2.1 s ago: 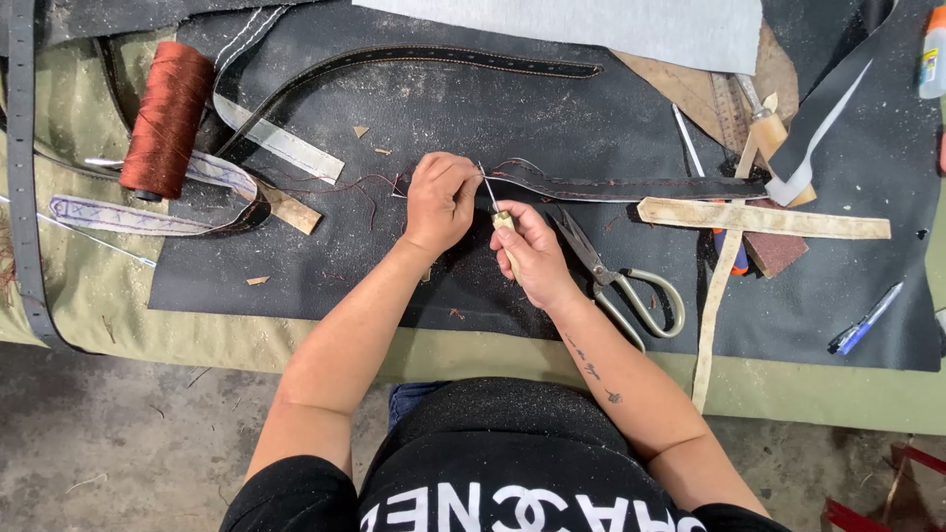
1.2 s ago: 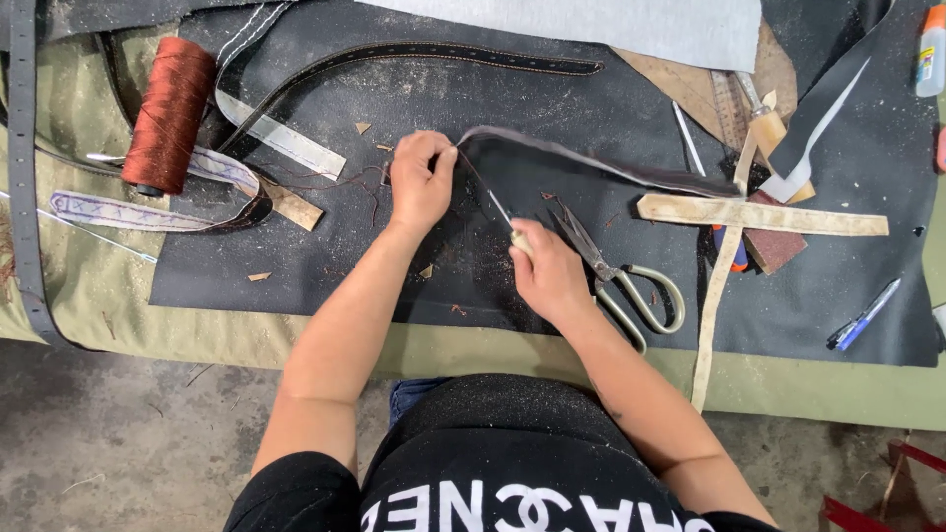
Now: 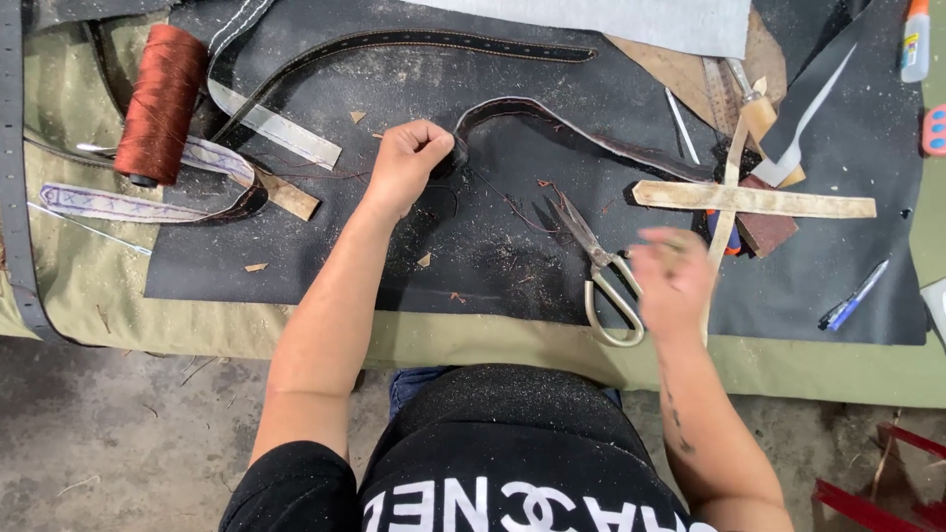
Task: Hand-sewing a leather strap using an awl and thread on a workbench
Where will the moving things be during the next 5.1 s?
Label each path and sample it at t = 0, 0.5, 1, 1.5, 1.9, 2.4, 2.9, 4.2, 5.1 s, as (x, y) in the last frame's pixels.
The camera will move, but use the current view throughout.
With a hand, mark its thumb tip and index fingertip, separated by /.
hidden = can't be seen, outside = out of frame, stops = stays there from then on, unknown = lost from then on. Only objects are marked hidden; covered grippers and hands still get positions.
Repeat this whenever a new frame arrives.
wooden-handled stitching awl: (668, 259) (510, 169) (534, 172) (558, 169) (731, 191) (830, 219) (720, 220) (515, 190) (529, 196)
dark leather strap with white edge and red stitching: (535, 108) (541, 109) (548, 111) (544, 104) (545, 100) (546, 98) (550, 103) (564, 101) (562, 109)
length of red thread: (517, 211) (478, 177) (491, 180) (503, 172) (569, 177) (586, 184) (568, 175) (502, 180) (495, 186)
left hand: (446, 138)/(452, 146) (467, 159)/(471, 168) (469, 162)/(475, 171) (471, 161)/(478, 170) (457, 156)/(466, 166) (458, 158)/(460, 173) (466, 170)/(472, 173) (491, 175)/(492, 188) (477, 173)/(483, 181)
right hand: (640, 248)/(645, 235) (484, 195)/(491, 168) (502, 190)/(511, 176) (523, 187)/(525, 185) (697, 214)/(696, 207) (783, 221)/(781, 223) (684, 202)/(693, 191) (500, 183)/(502, 183) (509, 194)/(507, 191)

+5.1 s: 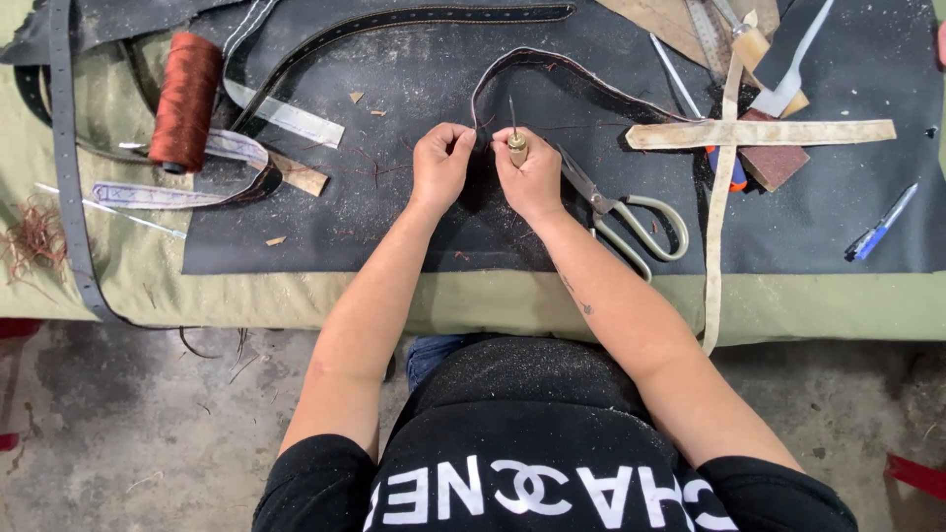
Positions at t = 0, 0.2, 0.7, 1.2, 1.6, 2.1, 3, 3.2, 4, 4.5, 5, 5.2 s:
wooden-handled stitching awl: (517, 145) (511, 146) (516, 148) (518, 144) (514, 142) (484, 145) (482, 147) (485, 148) (481, 151) (482, 150) (479, 157) (481, 159)
dark leather strap with white edge and red stitching: (541, 58) (536, 60) (536, 65) (538, 57) (506, 51) (514, 47) (497, 45) (496, 45) (506, 47) (513, 47) (518, 44) (520, 40)
length of red thread: (485, 140) (481, 144) (489, 149) (489, 145) hidden hidden hidden hidden (528, 113) stops
left hand: (468, 132)/(475, 139) (462, 130)/(471, 139) (484, 149)/(481, 140) (482, 147)/(474, 137) (429, 104)/(430, 93) (432, 119)/(437, 103) (440, 113)/(443, 98) (442, 115)/(444, 100) (434, 118)/(440, 106) (437, 119)/(443, 109) (446, 119)/(449, 120) (451, 121)/(455, 124)
right hand: (498, 145)/(496, 142) (493, 148)/(493, 145) (495, 148)/(496, 143) (492, 145)/(497, 138) (495, 153)/(517, 119) (484, 163)/(486, 126) (481, 160)/(484, 133) (485, 159)/(486, 132) (486, 165)/(483, 136) (486, 162)/(481, 132) (482, 171)/(473, 137) (485, 170)/(474, 137)

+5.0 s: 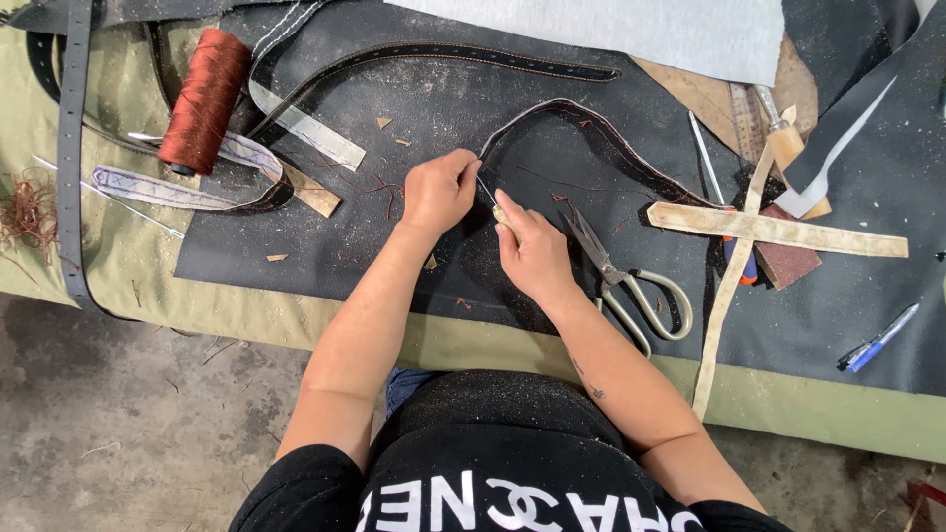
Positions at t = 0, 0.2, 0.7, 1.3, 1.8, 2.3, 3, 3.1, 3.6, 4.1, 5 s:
wooden-handled stitching awl: (500, 213) (501, 215) (507, 203) (509, 203) (534, 187) (541, 186) (539, 184) (540, 185) (527, 196) (508, 200) (512, 210)
dark leather strap with white edge and red stitching: (559, 106) (561, 104) (561, 97) (565, 98) (557, 83) (563, 84) (560, 82) (561, 82) (565, 90) stops
length of red thread: (554, 180) (554, 180) (554, 180) (554, 180) (484, 174) (408, 167) (381, 192) (385, 186) (408, 162) (427, 141) (427, 144)
left hand: (472, 166)/(475, 166) (477, 168)/(480, 171) (472, 160)/(469, 136) (466, 159)/(478, 161) (484, 162)/(466, 129) (408, 141)/(411, 121) (168, 166)/(162, 141) (159, 166)/(139, 146) (501, 144)/(492, 122) (481, 158)/(482, 153) (487, 162)/(491, 160)
right hand: (500, 226)/(497, 192) (503, 227)/(498, 193) (512, 218)/(508, 184) (508, 220)/(510, 188) (532, 200)/(539, 169) (538, 199)/(545, 167) (536, 197)/(544, 167) (536, 196)/(544, 166) (524, 206)/(532, 173) (510, 209)/(509, 182) (514, 218)/(508, 185)

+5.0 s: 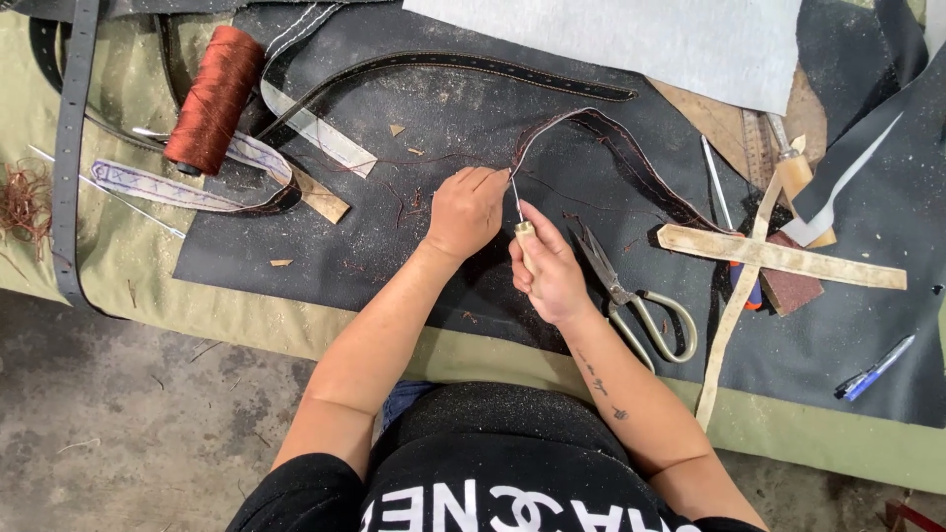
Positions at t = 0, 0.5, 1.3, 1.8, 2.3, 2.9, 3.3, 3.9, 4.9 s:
left hand: (503, 180)/(507, 177) (502, 182)/(509, 181) (496, 172)/(507, 174) (499, 179)/(505, 161) (501, 177)/(504, 174) (488, 162)/(493, 166) (494, 168)/(499, 174) (510, 192)/(502, 160) (515, 186)/(509, 165)

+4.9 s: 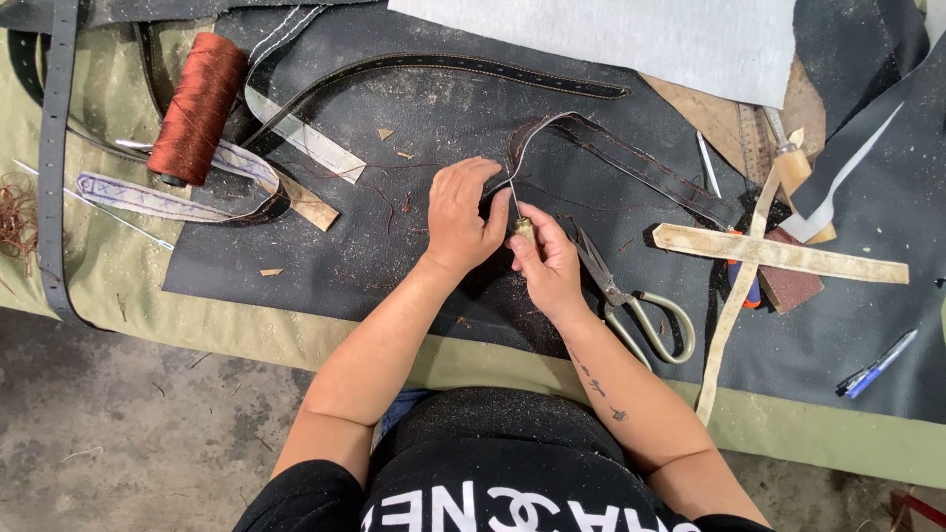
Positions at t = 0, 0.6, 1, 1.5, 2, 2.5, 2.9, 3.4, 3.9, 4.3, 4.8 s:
wooden-handled stitching awl: (523, 226) (519, 226) (516, 228) (509, 226) (508, 228) (511, 228) (511, 230) (511, 232) (505, 245) (491, 274) (491, 274)
dark leather strap with white edge and red stitching: (571, 121) (572, 121) (573, 124) (575, 130) (569, 124) (569, 125) (565, 122) (547, 124) (541, 125) (554, 132) (554, 131)
length of red thread: (414, 166) (414, 166) (414, 166) (410, 167) (531, 193) (534, 193) (530, 195) (480, 185) (473, 178) (491, 181) (499, 174)
left hand: (506, 190)/(499, 169) (502, 182)/(498, 170) (493, 179)/(496, 174) (481, 169)/(488, 174) (473, 168)/(481, 170) (472, 169)/(479, 172) (471, 172)/(478, 179) (460, 158)/(464, 160) (455, 151)/(462, 156) (478, 162)/(488, 176) (480, 169)/(483, 184)
right hand: (516, 238)/(521, 206) (514, 238)/(517, 208) (512, 240)/(514, 211) (506, 240)/(509, 212) (509, 240)/(501, 215) (507, 240)/(507, 208) (506, 241)/(503, 211) (514, 242)/(507, 219) (499, 256)/(501, 229) (508, 201)/(516, 180) (510, 191)/(512, 171)

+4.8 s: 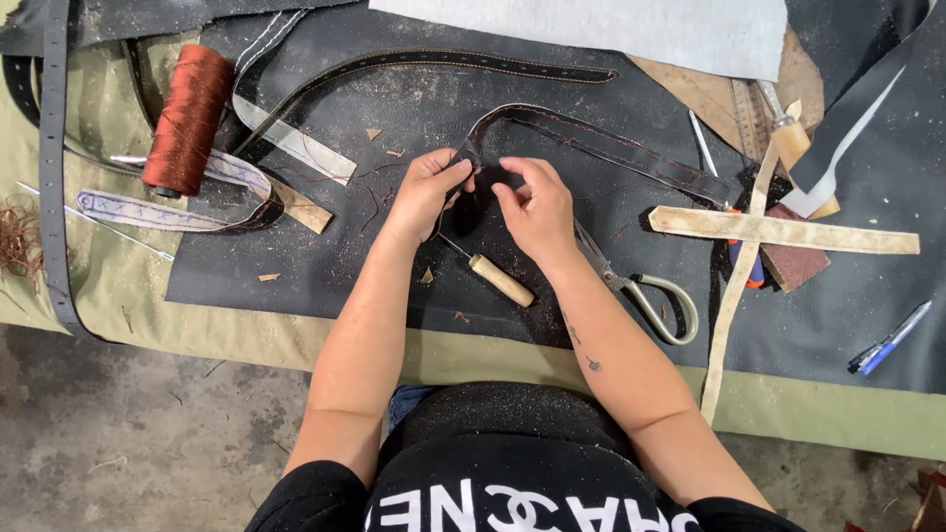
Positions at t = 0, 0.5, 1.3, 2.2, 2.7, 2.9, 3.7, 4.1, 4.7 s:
dark leather strap with white edge and red stitching: (541, 120) (548, 121) (544, 120) (535, 119) (533, 119) (530, 120) (529, 118) (530, 118) (518, 122)
length of red thread: (488, 167) (483, 179) (490, 176) (494, 178) (490, 177) (487, 179) (488, 177) (493, 176) (523, 159)
left hand: (469, 163)/(473, 178) (467, 161)/(472, 170) (482, 175)/(479, 179) (494, 180)/(487, 184) (487, 179)/(481, 184) (486, 179)/(480, 185) (483, 177)/(486, 177) (490, 178)/(489, 180) (476, 156)/(477, 160)
right hand: (500, 183)/(501, 163) (496, 185)/(492, 178) (494, 185)/(496, 177) (503, 186)/(505, 179) (497, 194)/(493, 187) (508, 185)/(493, 184) (478, 193)/(488, 175) (497, 189)/(489, 182) (599, 177)/(589, 177)

